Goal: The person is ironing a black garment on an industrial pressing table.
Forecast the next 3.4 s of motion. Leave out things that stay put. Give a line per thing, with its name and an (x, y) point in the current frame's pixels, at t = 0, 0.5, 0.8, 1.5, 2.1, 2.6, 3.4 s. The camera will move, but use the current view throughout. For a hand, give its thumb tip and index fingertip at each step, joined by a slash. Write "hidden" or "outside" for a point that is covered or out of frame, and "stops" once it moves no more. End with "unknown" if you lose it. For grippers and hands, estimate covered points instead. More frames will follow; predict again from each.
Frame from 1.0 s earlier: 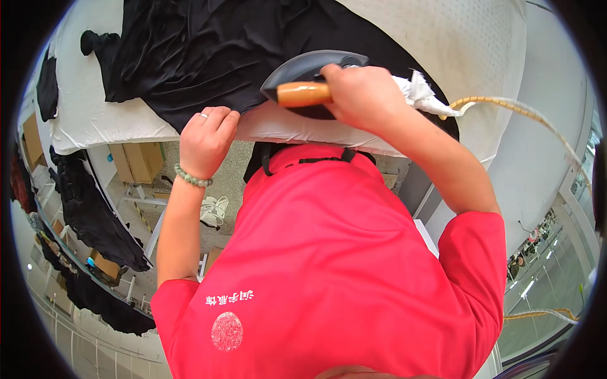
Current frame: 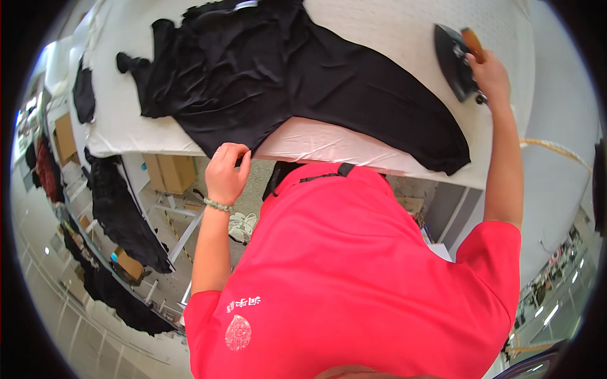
black long-sleeved blouse: (261, 76) (252, 74) (228, 86) outside outside outside (279, 30)
left hand: (245, 153)/(242, 149) (161, 69)/(158, 64) (135, 86)/(135, 83) (189, 65)/(180, 45) (204, 88)/(202, 84) (195, 82)/(196, 83) (177, 134)/(172, 132)
right hand: (469, 54)/(478, 52) (321, 39)/(336, 28) (341, 44)/(351, 40) (352, 40)/(374, 9) (347, 11)/(349, 9) (340, 70)/(343, 59) (423, 107)/(427, 95)

